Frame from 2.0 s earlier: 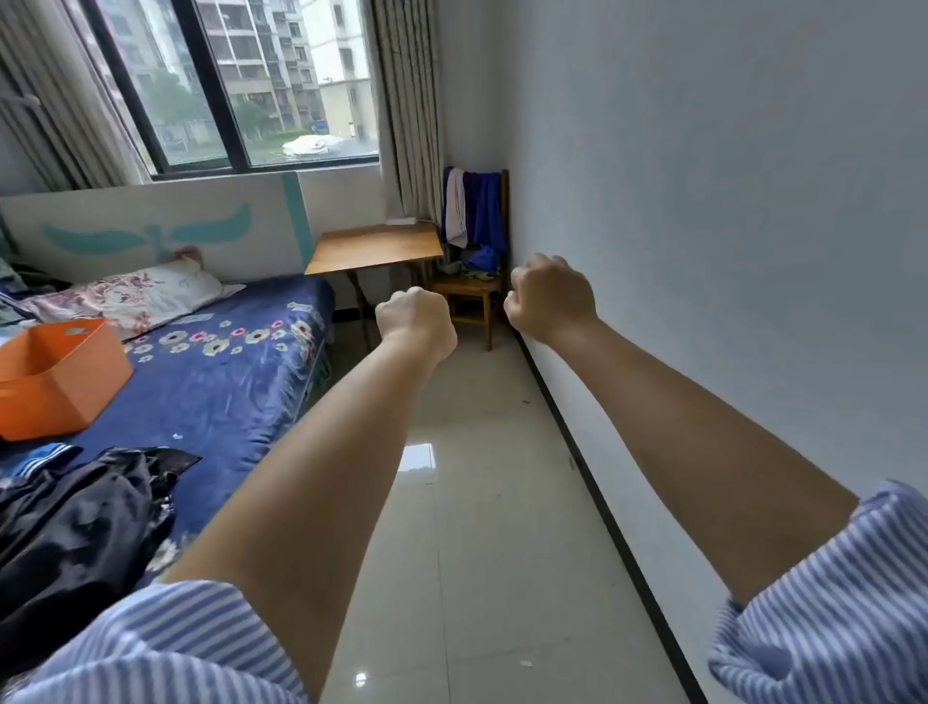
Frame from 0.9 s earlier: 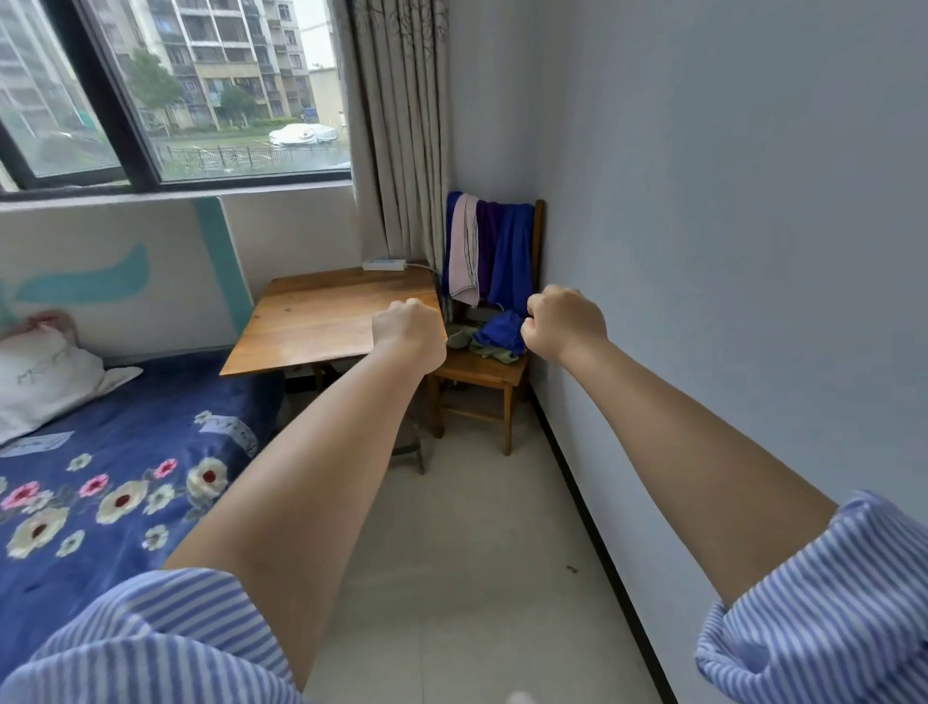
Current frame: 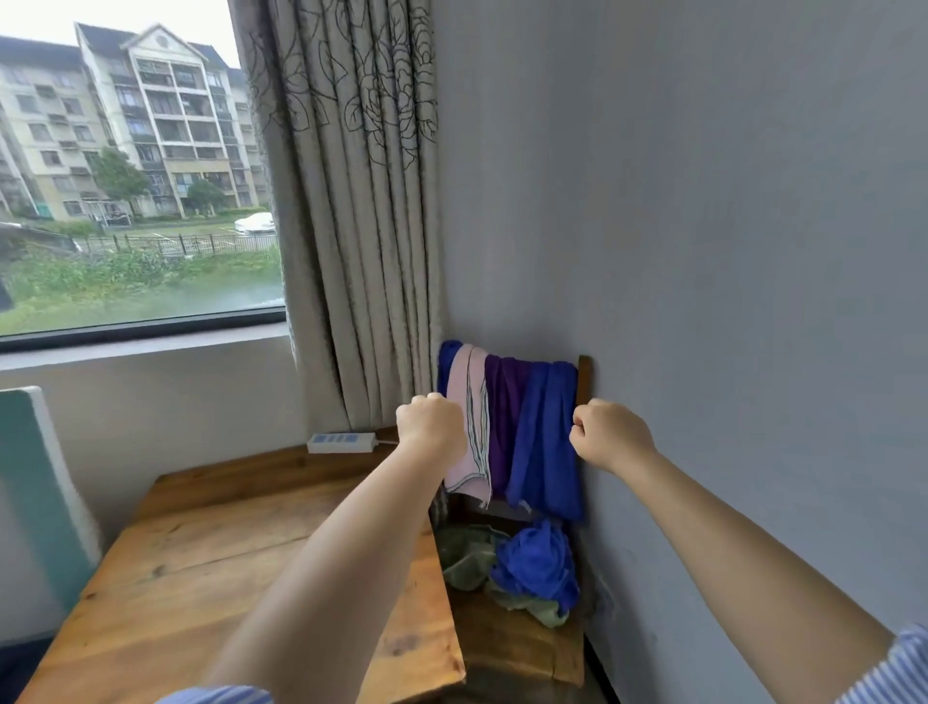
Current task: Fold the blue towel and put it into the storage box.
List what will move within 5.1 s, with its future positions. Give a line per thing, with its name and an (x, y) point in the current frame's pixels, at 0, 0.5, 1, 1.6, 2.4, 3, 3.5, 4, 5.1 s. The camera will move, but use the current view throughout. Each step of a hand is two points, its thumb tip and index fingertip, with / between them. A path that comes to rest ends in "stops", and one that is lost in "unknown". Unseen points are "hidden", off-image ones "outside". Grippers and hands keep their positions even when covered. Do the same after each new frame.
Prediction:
blue towel: (548, 435) (548, 435) (549, 432) (548, 411) (310, 470) (216, 557) (226, 556) (219, 558) (224, 594)
left hand: (443, 425)/(443, 411) (480, 354)/(478, 351) (536, 373)/(529, 373) (530, 351)/(531, 360) (271, 371)/(279, 379) (111, 470)/(120, 472) (95, 491)/(108, 484) (108, 470)/(117, 473) (57, 666)/(47, 673)
right hand: (583, 420)/(584, 433) (566, 359)/(570, 368) (566, 393)/(571, 381) (566, 349)/(566, 359) (346, 371)/(341, 369) (273, 441)/(266, 444) (325, 460)/(313, 456) (269, 433)/(272, 434) (283, 587)/(280, 596)

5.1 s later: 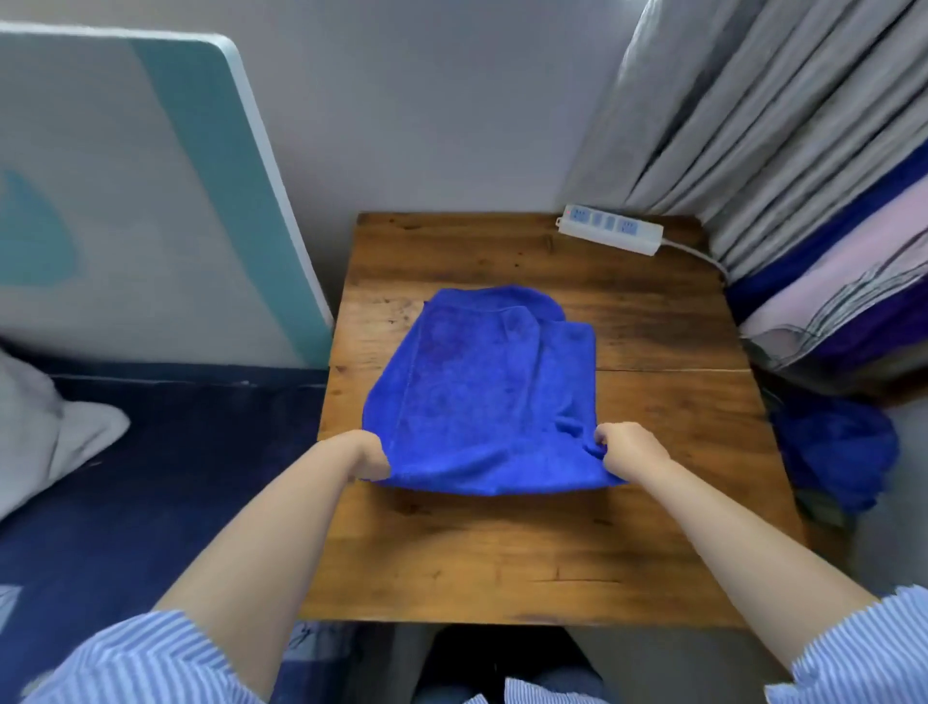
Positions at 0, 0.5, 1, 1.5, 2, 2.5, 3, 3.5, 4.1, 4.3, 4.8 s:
blue towel: (490, 395) (497, 449) (505, 449) (509, 447) (493, 432) (496, 424) (501, 426) (521, 412) (516, 417) (516, 412) (511, 420)
left hand: (374, 470)/(371, 481) (389, 556)/(372, 560) (462, 385)/(457, 393) (446, 346)/(450, 348) (412, 355)/(412, 362) (447, 340)/(446, 340) (453, 342)/(445, 345) (442, 323)/(434, 328) (415, 317)/(399, 324) (409, 312)/(403, 324) (382, 309)/(378, 319)
right hand: (621, 453)/(600, 451) (608, 510)/(613, 515) (581, 373)/(569, 360) (587, 375)/(578, 379) (530, 327)/(520, 335) (563, 331)/(552, 341) (581, 337)/(576, 345) (630, 312)/(625, 312) (614, 327)/(625, 327) (607, 316)/(619, 319) (585, 344)/(586, 344)

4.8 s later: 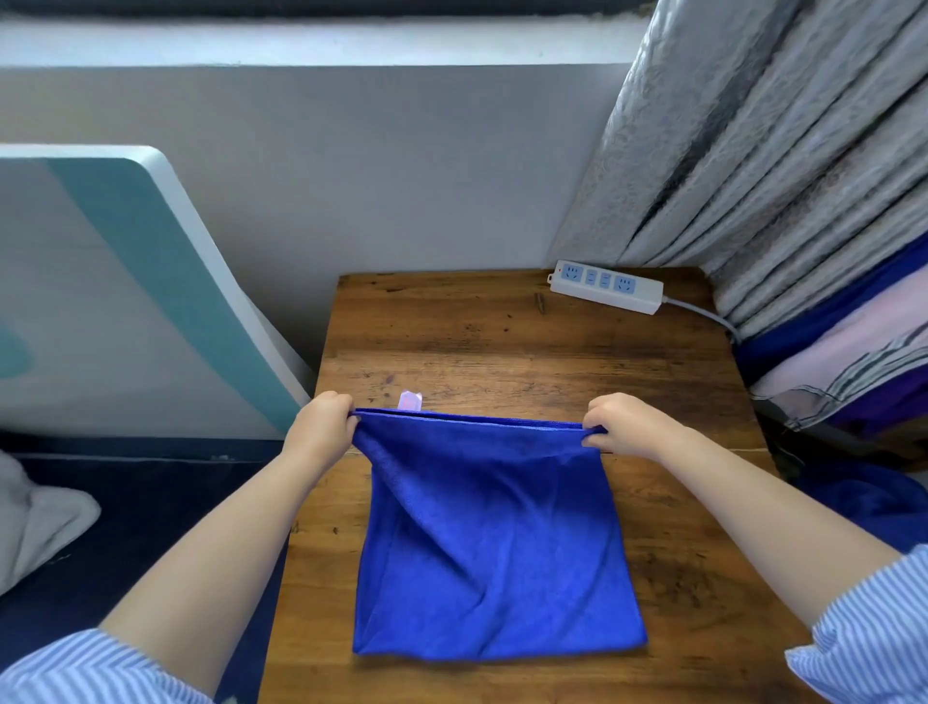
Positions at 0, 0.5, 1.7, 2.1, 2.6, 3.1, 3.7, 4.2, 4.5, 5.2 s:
blue towel: (496, 534) (494, 530) (491, 536) (493, 418) (490, 283) (457, 284) (461, 339) (474, 483) (480, 494) (487, 494)
left hand: (352, 407)/(349, 417) (344, 401)/(345, 412) (333, 443)/(341, 438) (297, 289)/(310, 289) (248, 249)/(270, 237) (260, 176)/(262, 174) (277, 352)/(286, 347) (333, 600)/(331, 601) (317, 647)/(337, 637) (440, 428)/(433, 410)
right hand: (578, 439)/(579, 436) (588, 433)/(599, 433) (596, 412)/(596, 411) (660, 252)/(658, 252) (715, 193)/(701, 194) (644, 143)/(644, 131) (631, 313)/(628, 305) (628, 595)/(629, 603) (623, 633)/(615, 619) (493, 422)/(489, 396)

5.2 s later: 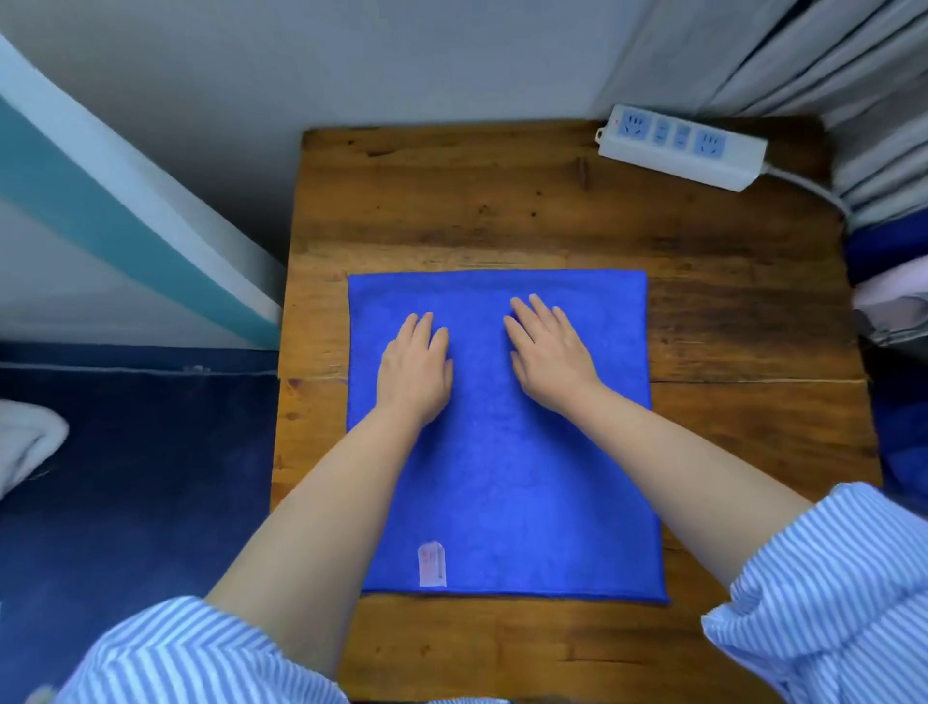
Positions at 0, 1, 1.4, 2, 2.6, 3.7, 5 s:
blue towel: (503, 433) (505, 426) (508, 439) (510, 555) (505, 556) (498, 542) (498, 542)
left hand: (445, 353)/(436, 328) (387, 286)/(387, 256) (376, 284)/(384, 279) (316, 467)/(344, 443) (345, 585)/(366, 559) (458, 486)/(455, 440) (426, 554)/(406, 500)
right hand: (514, 346)/(508, 311) (622, 288)/(614, 247) (635, 273)/(620, 276) (731, 499)/(714, 479) (709, 608)/(688, 598) (509, 493)/(502, 448) (623, 569)/(667, 540)

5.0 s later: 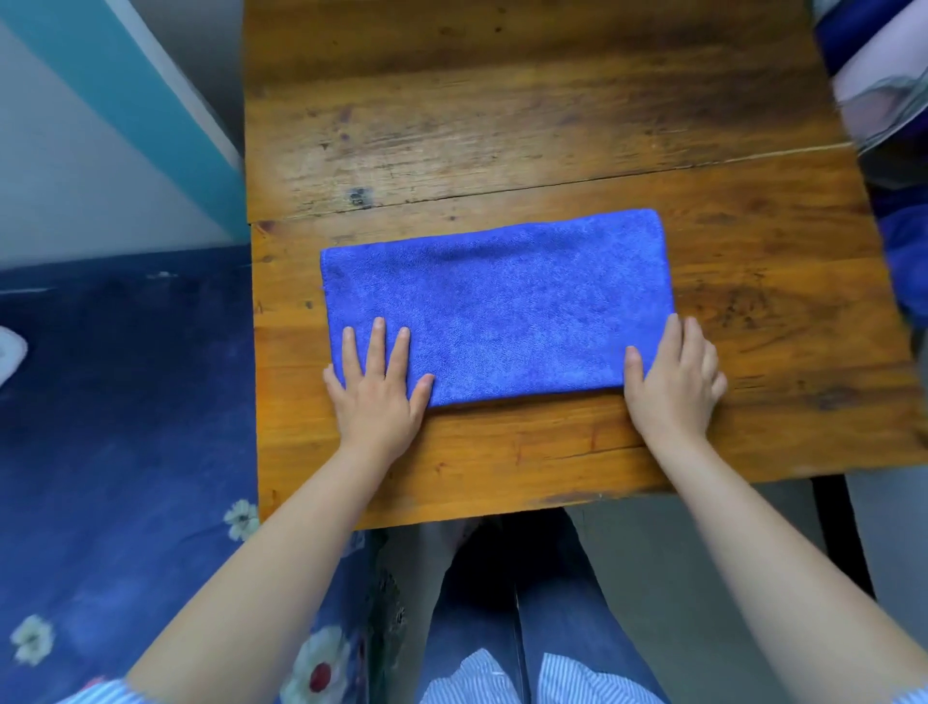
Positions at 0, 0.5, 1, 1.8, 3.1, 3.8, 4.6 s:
blue towel: (500, 309) (508, 312) (607, 282) (648, 246) (608, 333) (590, 340) (602, 336)
left hand: (427, 376)/(399, 328) (446, 375)/(424, 338) (582, 215)/(568, 198) (641, 114)/(650, 94) (461, 362)/(487, 354) (539, 252)/(515, 236) (552, 236)/(525, 210)
right hand: (631, 352)/(671, 318) (656, 343)/(664, 332) (721, 224)/(721, 202) (738, 167)/(738, 162) (694, 420)/(677, 422) (690, 363)/(668, 353) (661, 319)/(661, 259)

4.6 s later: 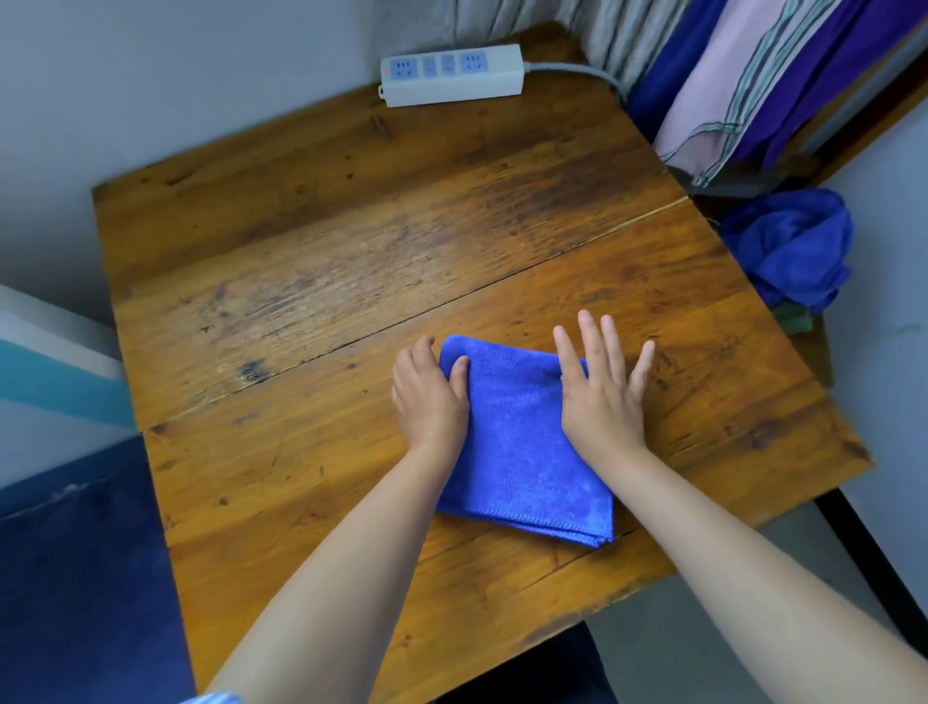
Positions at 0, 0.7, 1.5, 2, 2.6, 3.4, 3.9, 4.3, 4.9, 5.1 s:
blue towel: (528, 440) (528, 440) (519, 454) outside hidden hidden hidden outside outside outside
left hand: (453, 357)/(422, 336) (471, 503)/(425, 476) (422, 516)/(403, 516) outside unknown
right hand: (582, 404)/(563, 348) (458, 378)/(433, 337) (452, 396)/(420, 386) outside unknown

